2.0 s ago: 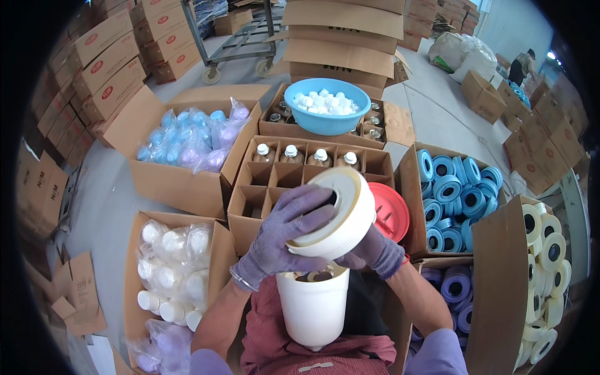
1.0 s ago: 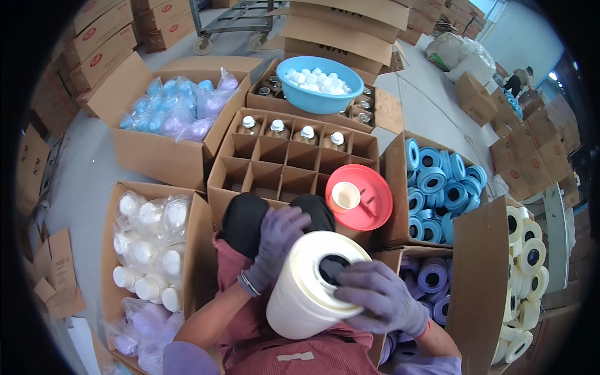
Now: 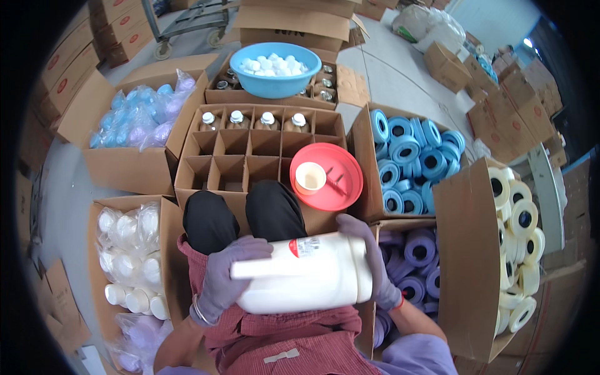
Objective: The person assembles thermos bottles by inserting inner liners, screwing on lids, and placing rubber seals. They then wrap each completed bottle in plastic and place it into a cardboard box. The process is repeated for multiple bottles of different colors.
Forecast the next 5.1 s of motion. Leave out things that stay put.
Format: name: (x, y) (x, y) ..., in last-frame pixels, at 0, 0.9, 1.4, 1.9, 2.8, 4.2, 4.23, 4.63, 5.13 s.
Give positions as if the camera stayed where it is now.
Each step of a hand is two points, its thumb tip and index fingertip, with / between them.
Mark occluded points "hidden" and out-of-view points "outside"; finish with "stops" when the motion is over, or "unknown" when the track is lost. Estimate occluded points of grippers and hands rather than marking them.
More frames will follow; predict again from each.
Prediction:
white thermos body with handle: (295, 276) (294, 272) (298, 267) (301, 273) (266, 289) (276, 301) (275, 300) (209, 244) (204, 187)
cream thermos base with black center: (359, 267) (360, 255) (363, 255) (343, 234) (277, 247) (294, 266) (293, 263) (166, 188) (144, 177)
white thermos cup cap: (310, 177) (310, 177) (310, 177) (310, 177) (310, 177) (310, 177) (310, 177) (310, 177) (297, 193)
red pronged key tool: (337, 183) (337, 183) (337, 183) (337, 183) (337, 183) (309, 261) (309, 254) (341, 175) hidden
left hand: (263, 267)/(270, 257) (253, 261)/(265, 252) (261, 264)/(268, 251) (256, 279)/(254, 265) (247, 303)/(231, 273) (253, 325)/(239, 288) (251, 326)/(238, 290) (187, 286)/(173, 295) (199, 225)/(189, 244)
right hand: (356, 251)/(341, 230) (356, 225)/(338, 203) (359, 224)/(337, 219) (329, 217)/(319, 201) (278, 232)/(266, 209) (303, 274)/(305, 255) (304, 272)/(304, 254) (337, 181)/(343, 167) (307, 210)/(303, 191)

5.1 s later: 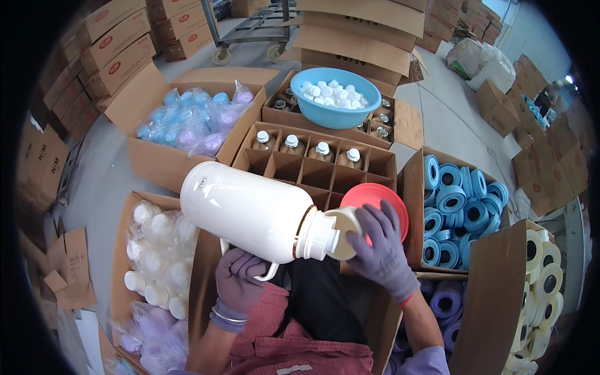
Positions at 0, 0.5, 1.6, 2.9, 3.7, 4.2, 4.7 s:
white thermos body with handle: (251, 212) (243, 208) (297, 313) (297, 313) (190, 328) (141, 307) (141, 326)
cream thermos base with black center: (190, 190) (181, 199) hidden hidden hidden hidden hidden
white thermos cup cap: (343, 234) hidden (301, 255) (301, 255) (130, 324) (126, 306) (132, 326)
clear plastic bag: hidden hidden (156, 201) (298, 235) (181, 324) (132, 305) (135, 325)
left hand: (240, 249)/(226, 265) (238, 249)/(244, 251) (137, 180)/(147, 174) (246, 302)/(251, 307) (188, 354)/(184, 339) (151, 327)/(151, 328) (164, 292)/(164, 289)
right hand: (349, 252)/(350, 234) (317, 226)/(320, 195) (239, 212)/(232, 193) (339, 290)/(352, 277) (240, 332)/(228, 316) (230, 305)/(216, 294) (240, 305)/(228, 294)

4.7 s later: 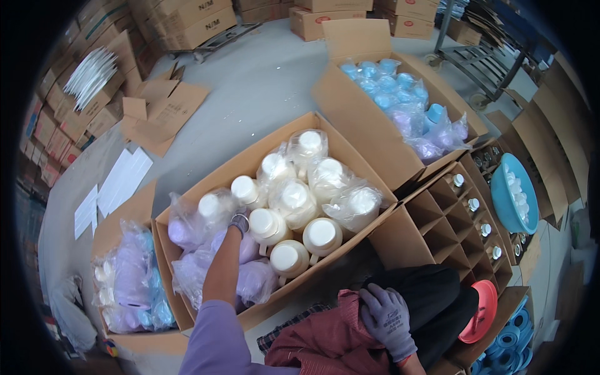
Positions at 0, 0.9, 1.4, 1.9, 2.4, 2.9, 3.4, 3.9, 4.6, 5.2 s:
white thermos body with handle: (218, 212) (248, 208) stops
white thermos cup cap: (211, 205) (244, 199) stops
clear plastic bag: (214, 206) (247, 203) stops
white thermos body with handle: (252, 197) (493, 271) (432, 338) (454, 304) (456, 328) (424, 349) (405, 321) (430, 310) (433, 359) (439, 358)
white thermos cup cap: (244, 188) (456, 332) (474, 322) (481, 313) stops
silver glass liner: (493, 253) (493, 253) (493, 253) (493, 262) (511, 272) (423, 287) (418, 323) (446, 305) (433, 340) (441, 338)
left hand: (269, 209)/(271, 207) (435, 310)/(448, 297) (415, 311)/(432, 299) (451, 279)/(441, 290) (504, 228)/(507, 253) (422, 302)/(436, 264) (369, 293)/(378, 271) (387, 289)/(386, 274) (436, 345)/(443, 332) (449, 335)/(449, 329)
right hand: (368, 305)/(369, 289) (452, 357)/(458, 358) (474, 318)/(492, 308) (488, 262)/(499, 256) (504, 302)/(524, 286) outside/(423, 367) (414, 366)/(464, 328) (448, 334)/(493, 311) outside unknown

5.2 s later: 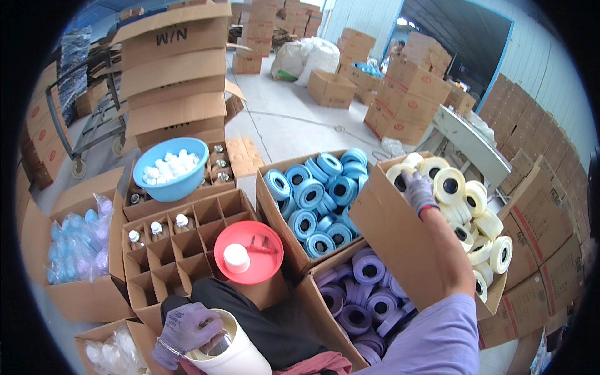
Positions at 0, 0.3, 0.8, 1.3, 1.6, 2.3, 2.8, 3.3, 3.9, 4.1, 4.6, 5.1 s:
white thermos body with handle: (232, 349) (231, 346) (227, 359) (227, 359) (227, 359) outside outside (277, 366) (259, 350) (254, 352) (256, 363) (246, 373)
cream thermos base with black center: (401, 178) (413, 179) (184, 241) (188, 269) (203, 325) (211, 341) (222, 346) (306, 328) (309, 316) (296, 311) (281, 323) (235, 338)
left hand: (222, 325)/(220, 321) (222, 318)/(221, 313) (161, 260)/(177, 238) (195, 310)/(165, 267) (206, 361)/(197, 320) (257, 348)/(223, 334) (208, 315)/(210, 299) outside/(245, 366) (249, 366)/(251, 349) (226, 353)/(227, 339) (223, 351)/(231, 347) outside/(207, 358)
right hand: (410, 187)/(405, 175) (408, 183)/(408, 177) (198, 260)/(185, 238) (184, 254)/(180, 285) (216, 291)/(207, 290) (210, 317)/(191, 332) (263, 374)/(239, 353) (300, 316)/(285, 303) (296, 293)/(276, 299) (288, 296)/(273, 284) (294, 332)/(254, 300) (247, 367)/(206, 343)

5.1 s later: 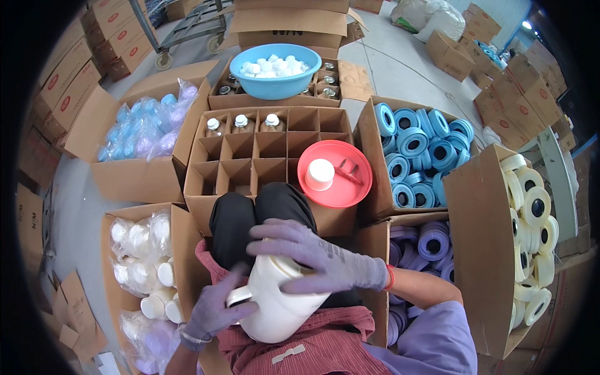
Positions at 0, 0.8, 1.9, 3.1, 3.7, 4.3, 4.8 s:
white thermos body with handle: (279, 302) (274, 308) (195, 209) (263, 283) (253, 291) stops
white thermos cup cap: (320, 174) (320, 174) (284, 219) (230, 227) (221, 231) stops
cream thermos base with black center: (292, 260) (290, 267) (140, 197) hidden hidden hidden hidden
clear plastic bag: hidden hidden hidden hidden (267, 126) (229, 156) (227, 224)
left hand: (251, 306)/(240, 270) (244, 298)/(250, 284) (176, 235)/(181, 256) (202, 186)/(214, 179) (243, 125)/(260, 135) (194, 180)/(194, 169) (227, 318)/(232, 314)
right hand: (288, 298)/(255, 256) (313, 315)/(259, 278) (290, 242)/(293, 207) (337, 254)/(339, 251) (237, 196)/(234, 176) (299, 161)/(299, 157) (319, 299)/(314, 294)

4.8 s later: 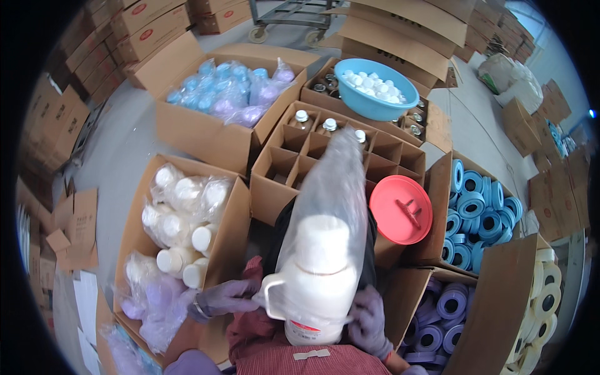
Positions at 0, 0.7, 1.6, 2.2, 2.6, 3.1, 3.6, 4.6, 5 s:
white thermos body with handle: (317, 300) (309, 296) (136, 262) (142, 249) (142, 249) (142, 249) (142, 249) hidden hidden
white thermos cup cap: (322, 243) (321, 235) (116, 261) (137, 245) (137, 245) (137, 245) (137, 245) hidden hidden
clear plastic bag: (326, 225) (314, 279) (130, 262) (140, 246) (140, 246) (140, 246) (140, 246) hidden hidden
white thermos body with handle: (180, 263) (180, 263) (180, 263) (180, 263) (180, 266) (177, 267) (240, 229) (328, 254) (331, 224)
white thermos cup cap: (169, 261) (169, 261) (169, 261) (169, 261) (168, 261) (166, 261) (152, 331) (391, 195) (386, 178)
left hand: (257, 303)/(262, 301) (274, 304)/(277, 288) (149, 274)/(149, 269) (186, 264)/(166, 248) (177, 272)/(162, 247) (180, 264)/(165, 245) (220, 310)/(171, 296) (354, 252)/(374, 225) (357, 221)/(373, 200)
right hand: (352, 318)/(353, 312) (351, 340)/(351, 336) (275, 277)/(263, 266) (274, 280)/(265, 269) (277, 279)/(268, 270) (274, 278)/(267, 269) (340, 187)/(325, 168) (387, 204)/(396, 201) (355, 151)/(360, 138)

